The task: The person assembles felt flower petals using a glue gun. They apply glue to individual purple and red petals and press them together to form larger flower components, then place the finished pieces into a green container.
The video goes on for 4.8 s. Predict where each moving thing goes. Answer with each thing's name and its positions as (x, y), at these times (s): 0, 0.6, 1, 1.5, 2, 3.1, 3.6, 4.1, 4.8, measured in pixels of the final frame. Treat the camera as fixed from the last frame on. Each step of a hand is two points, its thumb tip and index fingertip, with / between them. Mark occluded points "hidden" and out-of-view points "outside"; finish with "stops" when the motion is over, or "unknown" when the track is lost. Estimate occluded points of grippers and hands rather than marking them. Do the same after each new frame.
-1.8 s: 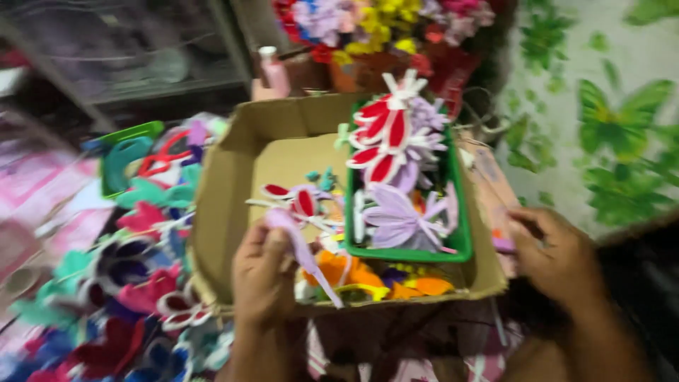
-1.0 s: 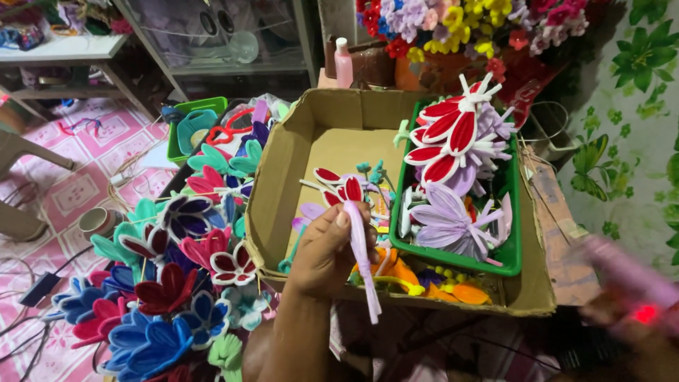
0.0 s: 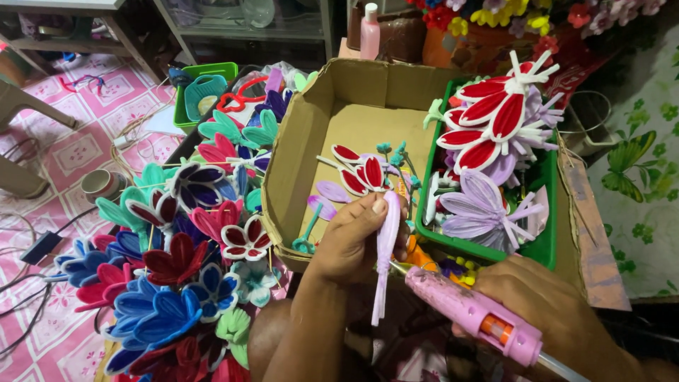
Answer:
pink hot glue gun: (472, 312) (470, 315) (468, 320) (470, 315) (475, 311) (490, 298) (494, 290) (496, 298) (491, 302)
left hand: (385, 204)/(403, 216) (385, 207)/(403, 218) (386, 207)/(403, 216) (385, 207)/(404, 217) (387, 209)/(405, 217) (392, 215)/(407, 221) stops
right hand: (459, 331)/(471, 292) (456, 334)/(472, 300) (463, 337)/(471, 306) (455, 338)/(470, 301) (456, 332)/(473, 296) (466, 321)/(486, 287) (473, 314)/(490, 283) (475, 323)/(491, 288) (471, 328)/(489, 293)

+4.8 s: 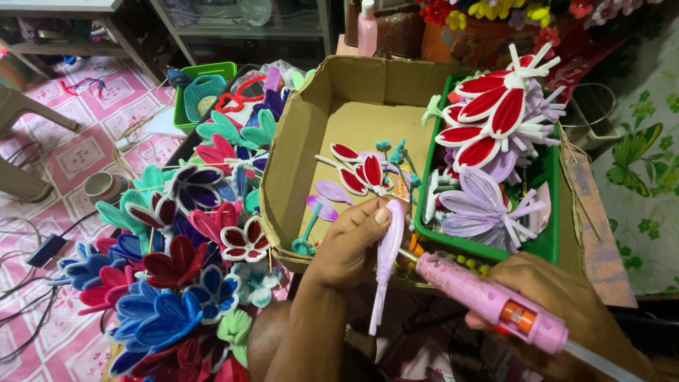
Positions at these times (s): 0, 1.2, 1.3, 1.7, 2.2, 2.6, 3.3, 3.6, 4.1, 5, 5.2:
pink hot glue gun: (490, 299) (470, 328) (473, 328) (519, 334) (589, 261) (596, 266) (617, 281) stops
lilac two-petal flower piece: (389, 242) (390, 239) (390, 239) (387, 235) (329, 215) (296, 205) (278, 211) (292, 207) (308, 200) (300, 197) (296, 196)
single lilac petal: (331, 190) (331, 190) (331, 190) (331, 190) (331, 190) (331, 190) (328, 196) (338, 169) (335, 244) (344, 236) (391, 187)
left hand: (390, 214)/(406, 219) (386, 212)/(406, 218) (386, 212)/(406, 219) (382, 206)/(401, 214) (316, 192)/(340, 185) (274, 193)/(282, 185) (257, 204)/(266, 194) (270, 200)/(278, 194) (293, 197)/(296, 190) (311, 206)/(314, 198) (302, 206)/(303, 191)
right hand: (471, 326)/(488, 290) (458, 355)/(471, 313) (458, 353)/(472, 314) (499, 333)/(496, 300) (583, 273)/(584, 242) (538, 231)/(530, 202) (349, 211)/(350, 205) (355, 189)/(352, 191) (351, 261)/(347, 257) (356, 251)/(351, 248) (390, 219)/(402, 224)

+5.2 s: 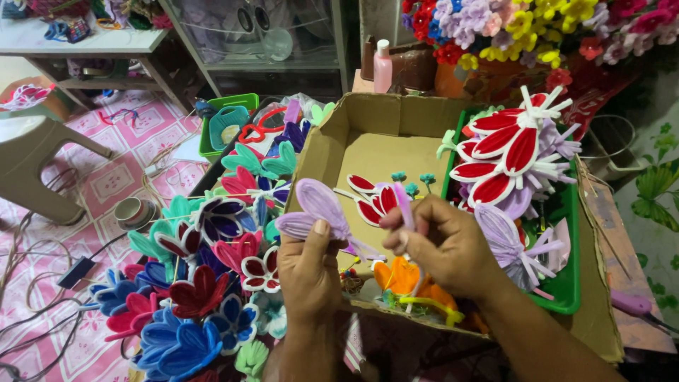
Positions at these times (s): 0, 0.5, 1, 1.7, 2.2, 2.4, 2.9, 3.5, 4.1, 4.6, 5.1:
lilac two-petal flower piece: (317, 215) (331, 217) (339, 219) stops
single lilac petal: (404, 208) (404, 186) (396, 201) (397, 204) (397, 205) (397, 205) (397, 204) (392, 204) (389, 206) stops
left hand: (322, 225)/(324, 210) (336, 229)/(341, 223) (343, 231)/(347, 227) (355, 231)/(358, 227) (358, 231)/(361, 229) (359, 231)/(363, 230) (356, 231)/(359, 231) (356, 230)/(359, 229) (362, 230)/(360, 229) stops
right hand: (404, 237)/(415, 241) (415, 206)/(407, 184) (394, 223)/(390, 222) (388, 227)/(391, 227) (389, 226)/(396, 227) (390, 225)/(401, 230) (391, 225)/(397, 228) (389, 227)/(394, 227) (386, 229)/(391, 228) stops

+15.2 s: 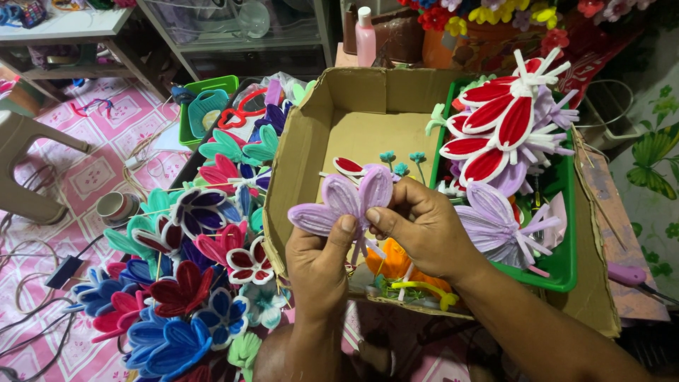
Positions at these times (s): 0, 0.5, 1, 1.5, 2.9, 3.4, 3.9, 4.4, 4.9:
pink hot glue gun: (627, 274) (627, 274) (627, 274) (627, 274) (627, 274) (627, 274) (582, 257) (648, 258) outside
lilac two-petal flower piece: (330, 209) (330, 209) (330, 209) (329, 209) (332, 208) (338, 201) (342, 201) (336, 206) (353, 210)
single lilac petal: (376, 191) (375, 191) (373, 191) (373, 191) (375, 187) (379, 182) (375, 180) (371, 182) (391, 192)
left hand: (349, 218)/(349, 219) (350, 218)/(349, 218) (350, 218)/(349, 220) (351, 218)/(351, 221) (353, 218)/(353, 218) (362, 223)/(364, 214) (361, 229)/(361, 227) (359, 223)/(364, 204) (380, 228)/(380, 233)
right hand: (371, 215)/(382, 220) (370, 215)/(383, 220) (369, 213)/(383, 220) (369, 214)/(382, 219) (374, 210)/(387, 215) (478, 223)/(477, 177) (581, 276)/(586, 254) (647, 277)/(658, 248) outside

